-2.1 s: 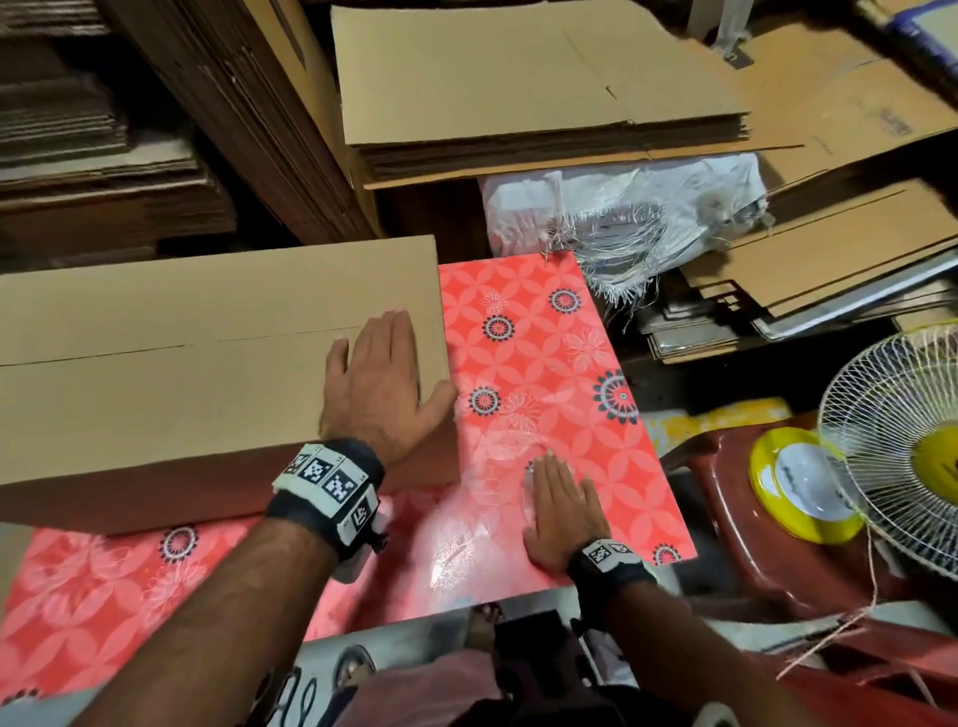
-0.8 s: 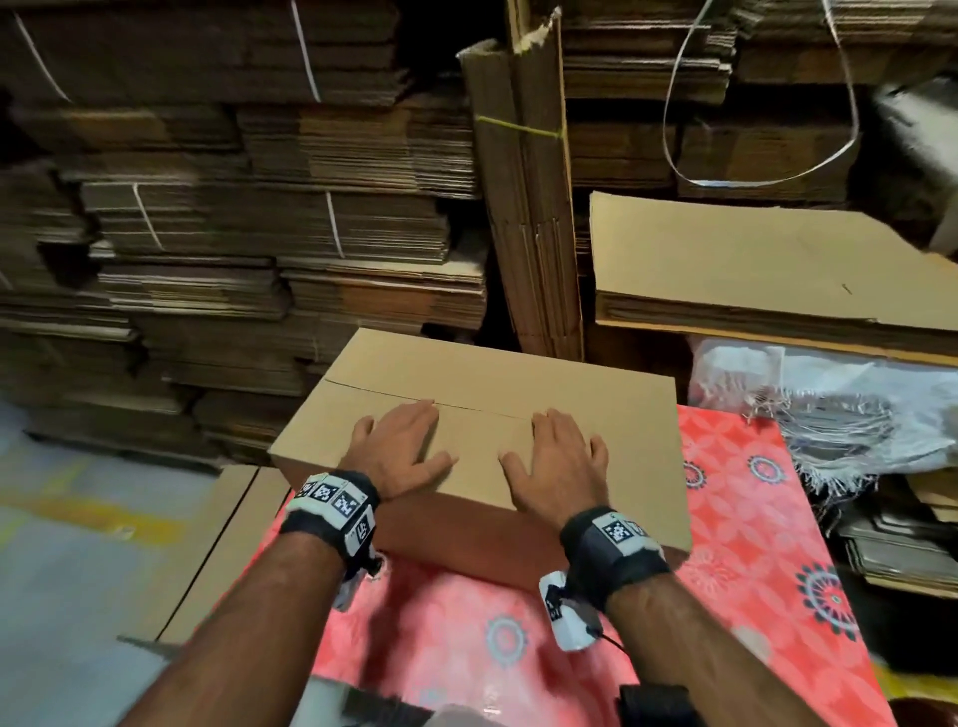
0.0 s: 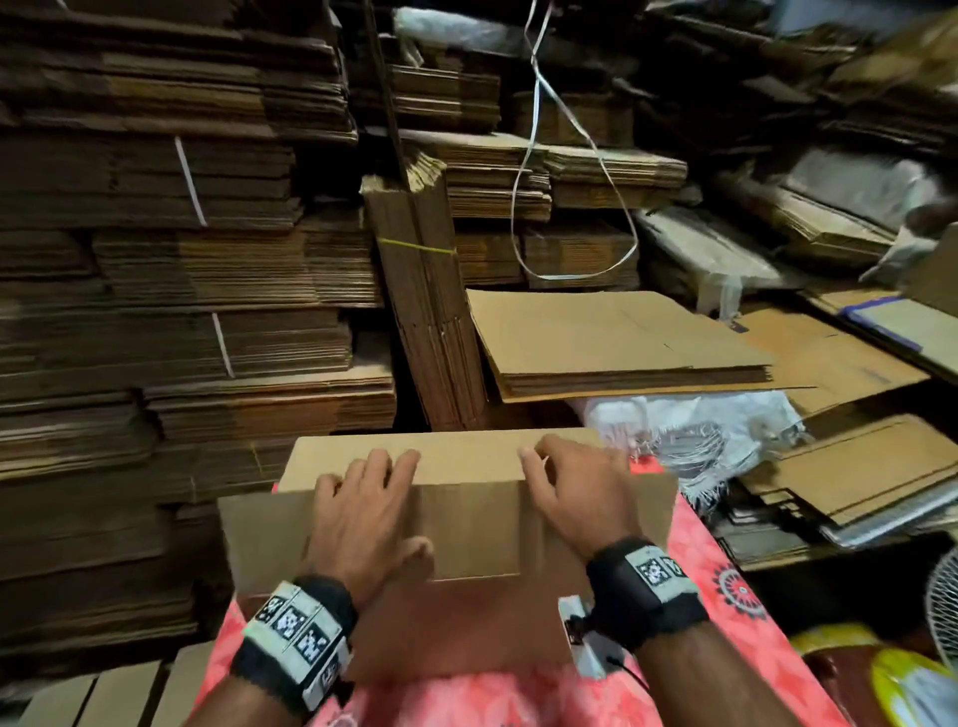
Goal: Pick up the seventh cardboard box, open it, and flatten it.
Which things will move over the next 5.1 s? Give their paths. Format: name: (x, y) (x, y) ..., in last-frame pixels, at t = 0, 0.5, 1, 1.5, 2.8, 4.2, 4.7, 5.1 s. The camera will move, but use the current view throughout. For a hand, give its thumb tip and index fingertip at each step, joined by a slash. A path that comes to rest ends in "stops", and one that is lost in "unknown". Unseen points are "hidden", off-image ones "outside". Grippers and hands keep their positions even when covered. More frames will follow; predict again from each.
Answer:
brown cardboard box (seventh): (446, 540) (447, 548) (443, 544) (449, 555) (463, 534) (465, 503) (479, 512) (473, 512)
left hand: (443, 562)/(416, 465) (446, 657)/(434, 584) (454, 682)/(443, 573) (433, 704)/(451, 589) (428, 471)/(420, 396) (364, 495)/(334, 473) (396, 534)/(330, 489) (336, 560)/(189, 551)
right hand: (525, 452)/(537, 467) (486, 649)/(507, 551) (469, 526)/(475, 472) (489, 451)/(475, 428) (525, 497)/(522, 399) (518, 600)/(477, 472) (510, 536)/(509, 438) (607, 501)/(704, 449)

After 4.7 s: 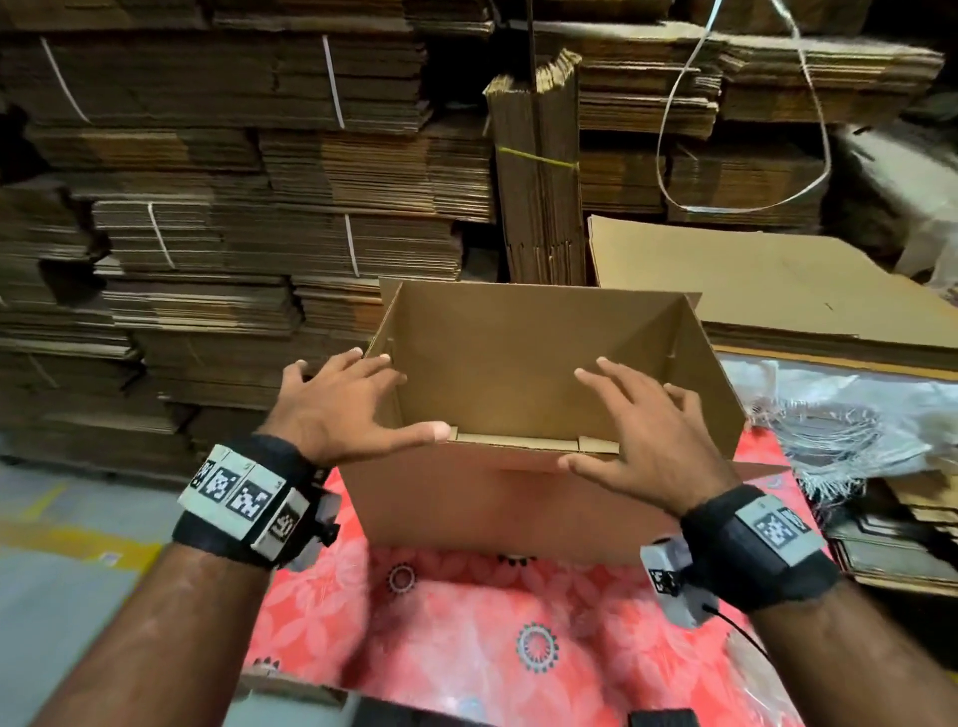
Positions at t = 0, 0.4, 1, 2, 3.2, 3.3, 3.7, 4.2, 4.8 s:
brown cardboard box (seventh): (531, 427) (529, 427) (553, 427) (547, 440) (522, 439) (522, 438) (546, 420) (556, 428) (555, 444)
left hand: (445, 423)/(405, 378) (401, 437)/(291, 400) (418, 428)/(364, 373) (484, 585)/(490, 473) (470, 484)/(462, 481) (480, 431)/(465, 428) (540, 492)/(547, 424) (545, 485)/(554, 427) (555, 490)/(556, 426)
right hand: (557, 456)/(580, 364) (679, 453)/(822, 424) (685, 468)/(752, 417) (643, 487)/(679, 449) (590, 518)/(619, 515) (606, 474)/(652, 498) (594, 425)/(631, 376) (646, 517)/(650, 446) (683, 525)/(697, 454)

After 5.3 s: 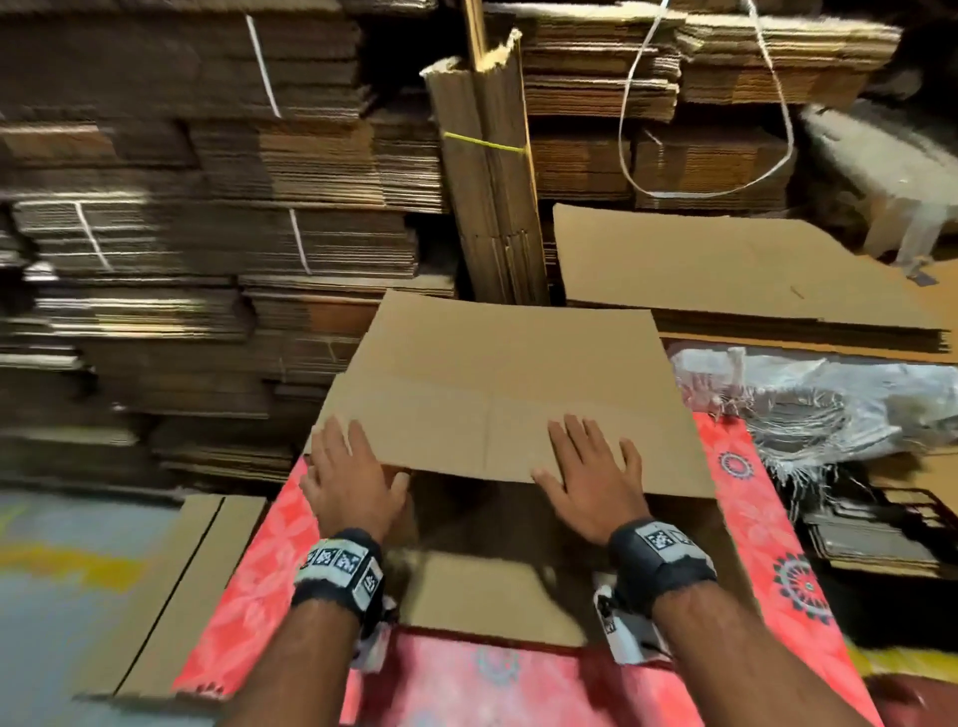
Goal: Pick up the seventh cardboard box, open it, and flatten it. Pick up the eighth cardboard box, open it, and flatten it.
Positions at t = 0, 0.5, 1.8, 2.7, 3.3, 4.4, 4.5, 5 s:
brown cardboard box (seventh): (516, 457) (520, 460) (442, 510) (445, 513) (436, 518) (655, 334) (703, 302) (841, 154)
left hand: (412, 483)/(355, 429) (410, 476)/(324, 429) (184, 595)/(192, 602) (316, 628)/(318, 630) (302, 626)/(288, 627) (518, 318)/(479, 299) (593, 283)/(558, 266) (933, 114)/(891, 118)
right hand: (539, 467)/(554, 420) (534, 463)/(549, 418) (396, 598)/(426, 579) (584, 635)/(548, 664) (552, 621)/(555, 623) (943, 388)/outside outside outside

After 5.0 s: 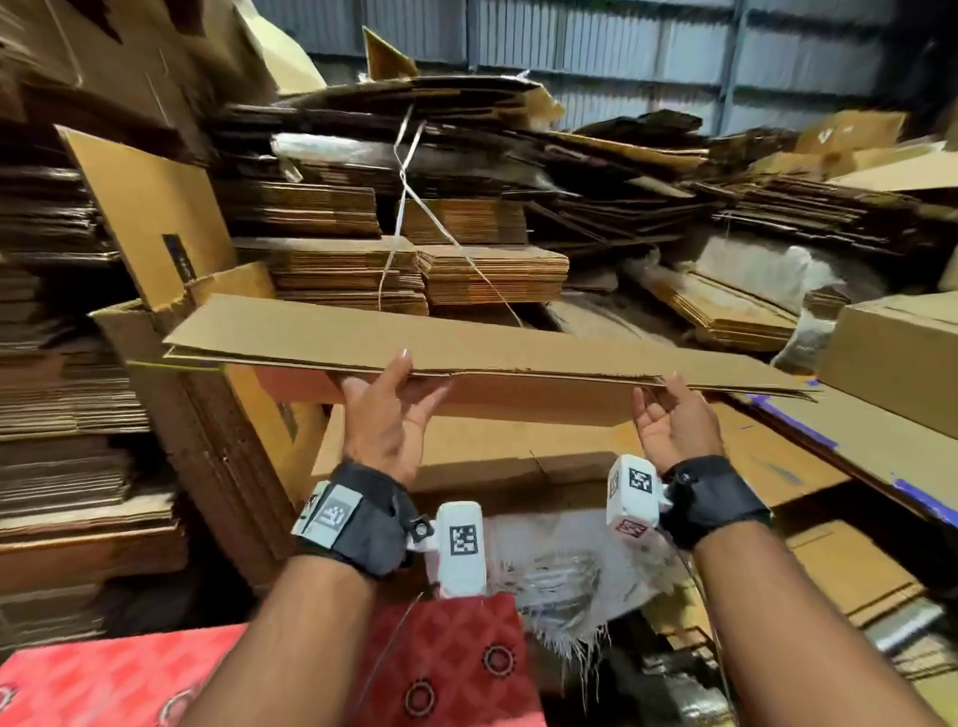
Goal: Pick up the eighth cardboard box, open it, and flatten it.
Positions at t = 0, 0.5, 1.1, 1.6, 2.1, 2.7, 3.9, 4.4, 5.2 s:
brown cardboard box (seventh): (479, 360) (484, 434) (485, 443) (474, 436) (465, 433) stops
left hand: (416, 362)/(389, 366) (419, 470)/(397, 468) (450, 505)/(437, 488) (424, 494)/(424, 475) (436, 521)/(430, 502) outside outside outside outside
right hand: (665, 376)/(676, 377) (596, 451)/(590, 460) (543, 498)/(546, 474) (539, 483)/(535, 466) (512, 504)/(510, 483) outside outside outside outside

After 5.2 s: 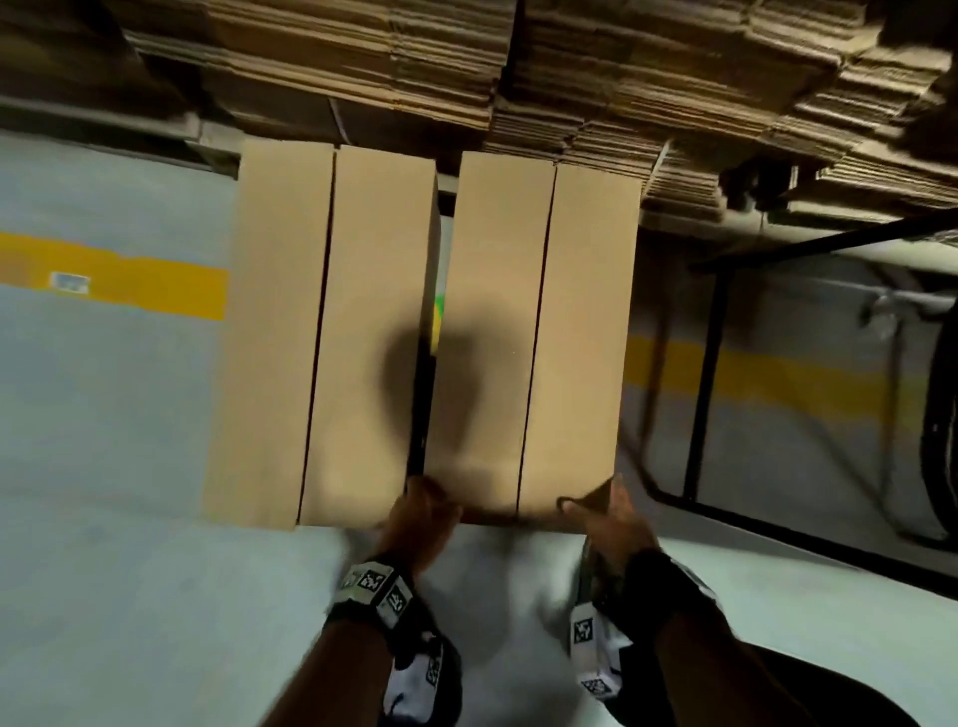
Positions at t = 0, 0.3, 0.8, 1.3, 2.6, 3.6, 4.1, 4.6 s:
brown cardboard box (eighth): (531, 337) (483, 334) (483, 406) hidden hidden hidden hidden hidden
left hand: (453, 507)/(440, 497) (394, 503)/(370, 470) outside/(174, 563) unknown
right hand: (549, 496)/(605, 472) (508, 509)/(535, 479) (609, 665)/(701, 527) unknown

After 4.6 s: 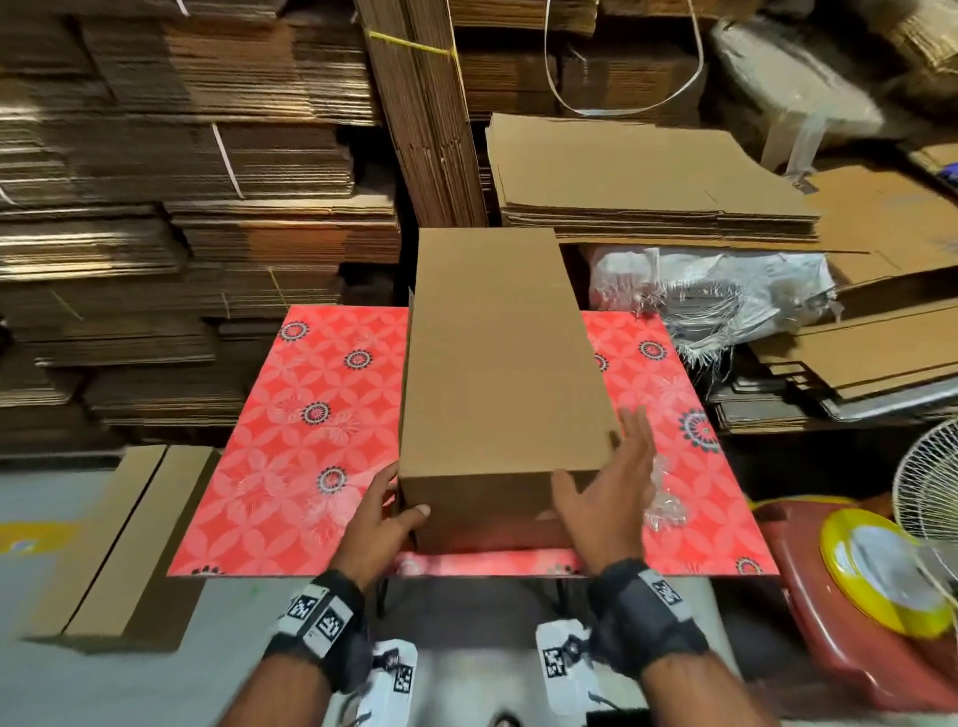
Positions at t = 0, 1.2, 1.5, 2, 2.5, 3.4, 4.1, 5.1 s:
brown cardboard box (eighth): (501, 387) (487, 374) (491, 369) (491, 370) (489, 367) (492, 368) (481, 371) (430, 367)
strip of clear packing tape: hidden (488, 440) (488, 440) (488, 440) (488, 440) (485, 454) (490, 434) (376, 398)
left hand: (422, 511)/(414, 466) (465, 571)/(466, 551) (420, 479)/(426, 468) (451, 473)/(465, 441) (453, 471)/(463, 440) (468, 509)/(463, 441) (466, 495)/(456, 442) (377, 480)/(392, 433)
right hand: (551, 473)/(620, 409) (520, 521)/(495, 426) (523, 522)/(496, 436) (539, 510)/(512, 439) (526, 485)/(512, 440) (500, 462)/(502, 443) (520, 416)/(510, 407) (433, 421)/(440, 418)

